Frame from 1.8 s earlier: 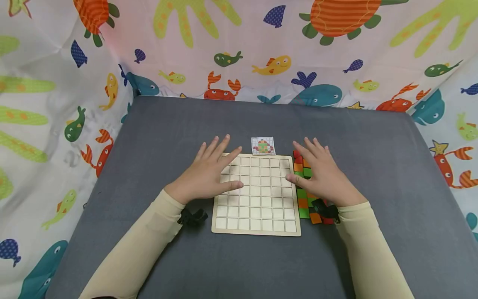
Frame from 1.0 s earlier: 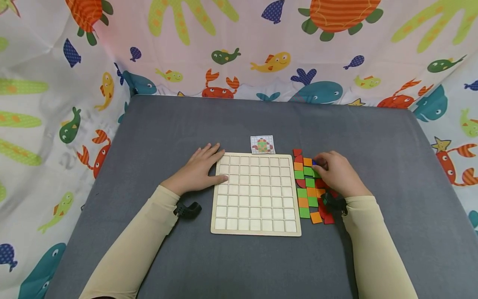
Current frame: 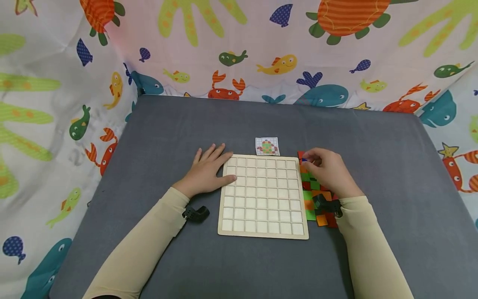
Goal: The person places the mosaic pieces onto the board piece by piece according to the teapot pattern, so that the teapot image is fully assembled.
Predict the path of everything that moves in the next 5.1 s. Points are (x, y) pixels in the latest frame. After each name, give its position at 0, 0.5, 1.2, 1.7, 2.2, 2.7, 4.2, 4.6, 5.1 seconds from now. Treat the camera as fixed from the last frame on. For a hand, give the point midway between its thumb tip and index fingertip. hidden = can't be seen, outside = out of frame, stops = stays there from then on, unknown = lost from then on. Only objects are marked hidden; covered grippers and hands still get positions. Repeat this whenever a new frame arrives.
blue semicircle tile: (304, 160) (270, 160) (260, 166) stops
orange square tile: (313, 164) (313, 164) (313, 164) (313, 164) (313, 164) (313, 164) (298, 163) (275, 166) (263, 171)
right hand: (303, 162) (270, 162) (260, 165) (263, 168) (284, 159) (311, 157) (300, 162) (278, 167) (266, 171)

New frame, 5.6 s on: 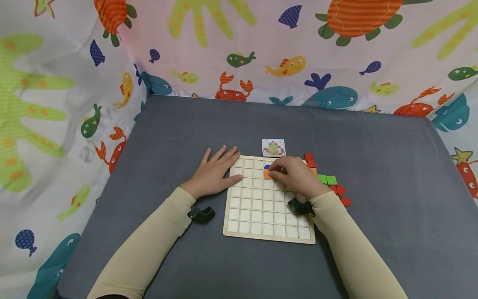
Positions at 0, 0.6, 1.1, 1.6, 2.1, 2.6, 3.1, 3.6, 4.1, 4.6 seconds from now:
red quarter-circle tile: (309, 156) (309, 156) (308, 156) (308, 156) (305, 157) (291, 163) (281, 173) (277, 175) stops
right hand: (269, 174) (276, 170) (303, 157) (308, 157) (306, 157) (291, 163) (280, 170) (277, 174) (274, 165) (282, 162)

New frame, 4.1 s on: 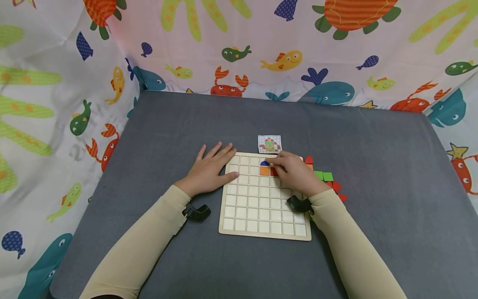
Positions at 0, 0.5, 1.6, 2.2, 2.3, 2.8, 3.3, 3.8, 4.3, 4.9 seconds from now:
red quarter-circle tile: (308, 160) hidden (308, 161) (284, 158) (277, 160) (254, 166) (254, 172) stops
right hand: (271, 162) (278, 159) (308, 160) (286, 158) (280, 159) (256, 165) (255, 169) (253, 171) (273, 171) (303, 171)

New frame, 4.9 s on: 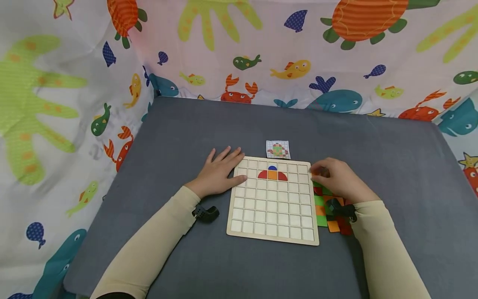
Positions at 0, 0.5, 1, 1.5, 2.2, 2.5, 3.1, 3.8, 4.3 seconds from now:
green square tile: hidden (326, 179) (328, 181) (314, 176) (286, 181) (282, 185) stops
right hand: (310, 175) (321, 179) (326, 180) (316, 174) (290, 181) (286, 184) (286, 185) (287, 178) (306, 175)

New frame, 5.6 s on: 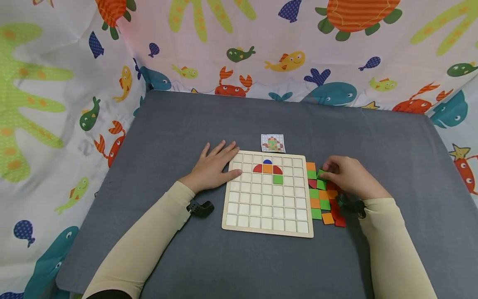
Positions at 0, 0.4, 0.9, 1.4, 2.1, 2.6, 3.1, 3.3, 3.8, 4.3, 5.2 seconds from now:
green square tile: (322, 174) (312, 173) (290, 171) (268, 176) stops
right hand: (321, 174) (313, 171) (291, 171) (270, 176) (268, 179) (271, 178) (296, 167) (301, 168) (313, 175) stops

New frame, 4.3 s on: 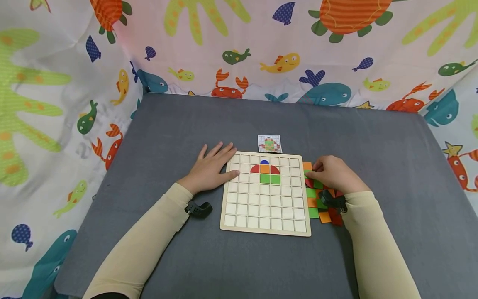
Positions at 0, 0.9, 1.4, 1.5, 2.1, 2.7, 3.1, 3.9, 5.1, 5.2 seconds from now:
green square tile: (308, 174) (309, 175) (312, 173) (311, 171) (275, 171) (254, 176) stops
right hand: (309, 175) (310, 175) (311, 170) (311, 168) (278, 171) (255, 175) (255, 177) (269, 172) (307, 170) (307, 169)

